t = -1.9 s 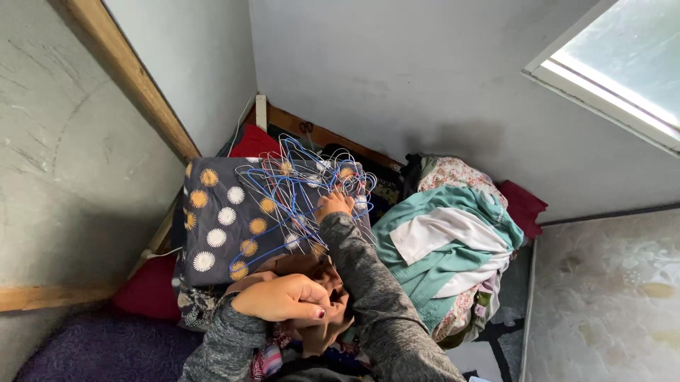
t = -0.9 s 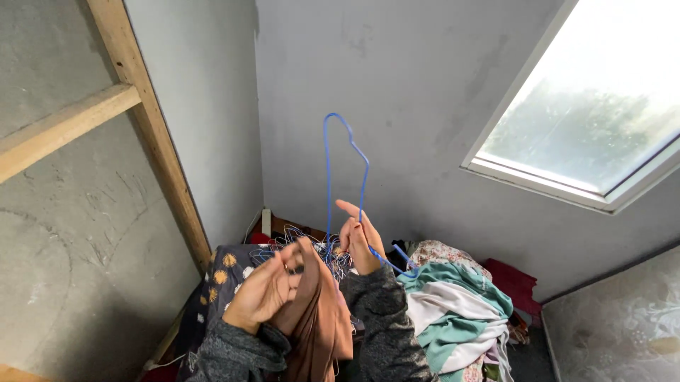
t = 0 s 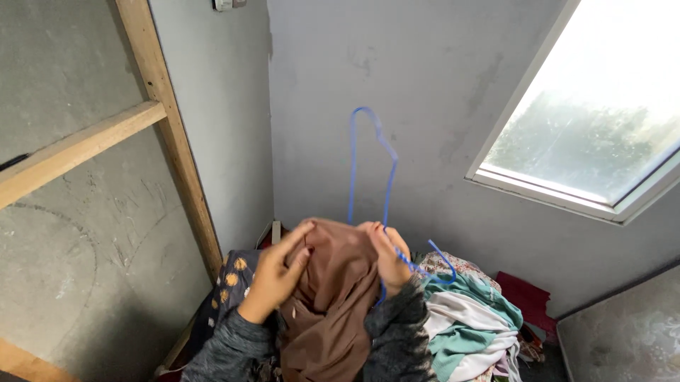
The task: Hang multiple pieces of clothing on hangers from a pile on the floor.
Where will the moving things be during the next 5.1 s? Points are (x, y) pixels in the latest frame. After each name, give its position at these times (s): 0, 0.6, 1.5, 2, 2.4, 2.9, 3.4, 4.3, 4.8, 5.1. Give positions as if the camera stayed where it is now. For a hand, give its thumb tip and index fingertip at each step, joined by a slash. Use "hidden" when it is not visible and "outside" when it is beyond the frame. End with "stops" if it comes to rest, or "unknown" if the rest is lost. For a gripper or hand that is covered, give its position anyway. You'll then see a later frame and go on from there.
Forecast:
blue wire hanger: (372, 207) (335, 233) (304, 262) (339, 223) (340, 211) (324, 232) (314, 252) (337, 248) (324, 250) (333, 249)
brown dress: (327, 297) (288, 310) (284, 309) (319, 239) (321, 254) (322, 296) (301, 315) (304, 307) stops
left hand: (306, 248)/(303, 218) (283, 188)/(281, 184) (291, 190)/(302, 186) (304, 271)/(290, 246) (312, 283)/(306, 274) (286, 264)/(290, 256) (290, 221)/(291, 214) (309, 230)/(304, 230) (301, 233)/(301, 236) (296, 252)/(295, 252)
right hand: (373, 226)/(354, 231) (370, 268)/(343, 270) (305, 284)/(307, 299) (348, 190)/(334, 206) (334, 168)/(330, 183) (330, 188)/(331, 192) (309, 220)/(300, 210) (320, 230)/(308, 217) (316, 224)/(313, 217) (327, 223)/(324, 217)

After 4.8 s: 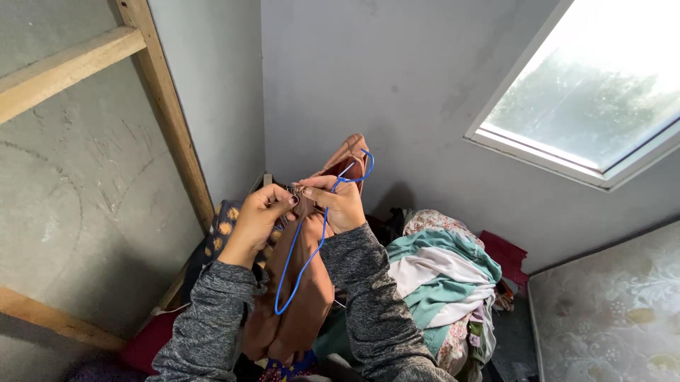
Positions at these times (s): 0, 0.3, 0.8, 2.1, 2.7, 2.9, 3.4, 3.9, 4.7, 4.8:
blue wire hanger: (317, 218) (326, 218) (344, 199) (324, 190) (349, 184) (323, 170) (312, 186) (313, 183) (317, 205) (325, 204)
brown dress: (295, 276) (297, 273) (298, 273) (313, 271) (334, 242) (315, 241) (315, 243) (315, 240) (313, 252) (316, 252)
left hand: (292, 199)/(292, 202) (287, 217)/(286, 218) (287, 199)/(292, 187) (288, 218)/(286, 202) (286, 202)/(294, 194) (279, 174)/(293, 171) (310, 202)/(320, 176) (299, 193)/(300, 191) (297, 227)/(284, 207) (294, 237)/(282, 218)
right hand: (309, 190)/(305, 183) (321, 190)/(317, 183) (348, 165)/(338, 154) (318, 183)/(306, 188) (343, 172)/(346, 177) (322, 163)/(325, 172) (299, 194)/(299, 187) (306, 189)/(302, 181) (316, 204)/(317, 200) (324, 203)/(325, 199)

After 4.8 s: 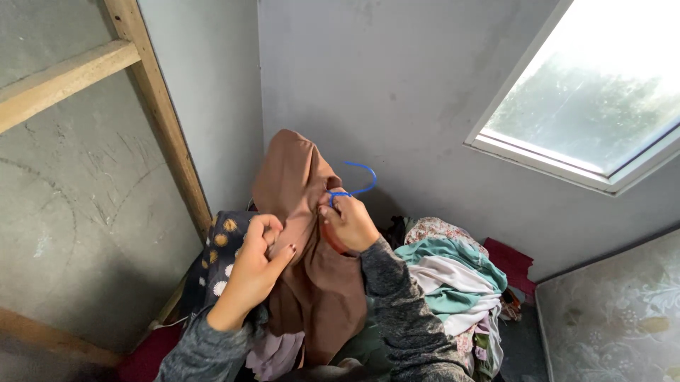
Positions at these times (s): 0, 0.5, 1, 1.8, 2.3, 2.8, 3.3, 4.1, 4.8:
blue wire hanger: (322, 212) (306, 263) (237, 307) hidden hidden hidden hidden hidden hidden
brown dress: (313, 260) (304, 306) (235, 372) hidden hidden hidden hidden hidden hidden
left hand: (290, 246)/(279, 227) (236, 258)/(224, 230) (118, 333)/(105, 318) unknown
right hand: (321, 211)/(322, 207) (314, 252)/(310, 258) (302, 266)/(298, 246) outside unknown

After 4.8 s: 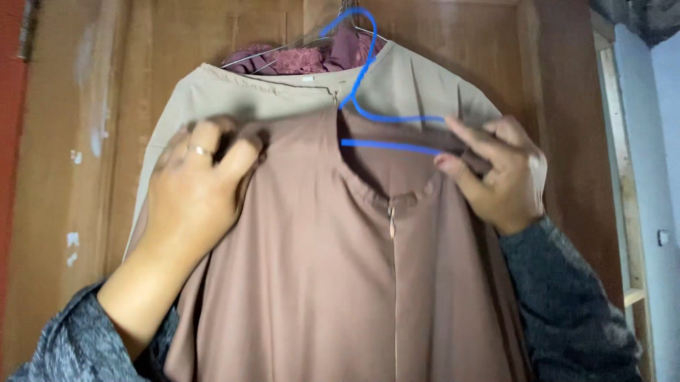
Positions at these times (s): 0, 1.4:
blue wire hanger: (348, 119) (333, 74)
brown dress: (345, 260) (327, 230)
left hand: (250, 157)/(258, 139) (273, 126)/(249, 94)
right hand: (438, 163)/(453, 119) (394, 157)/(418, 105)

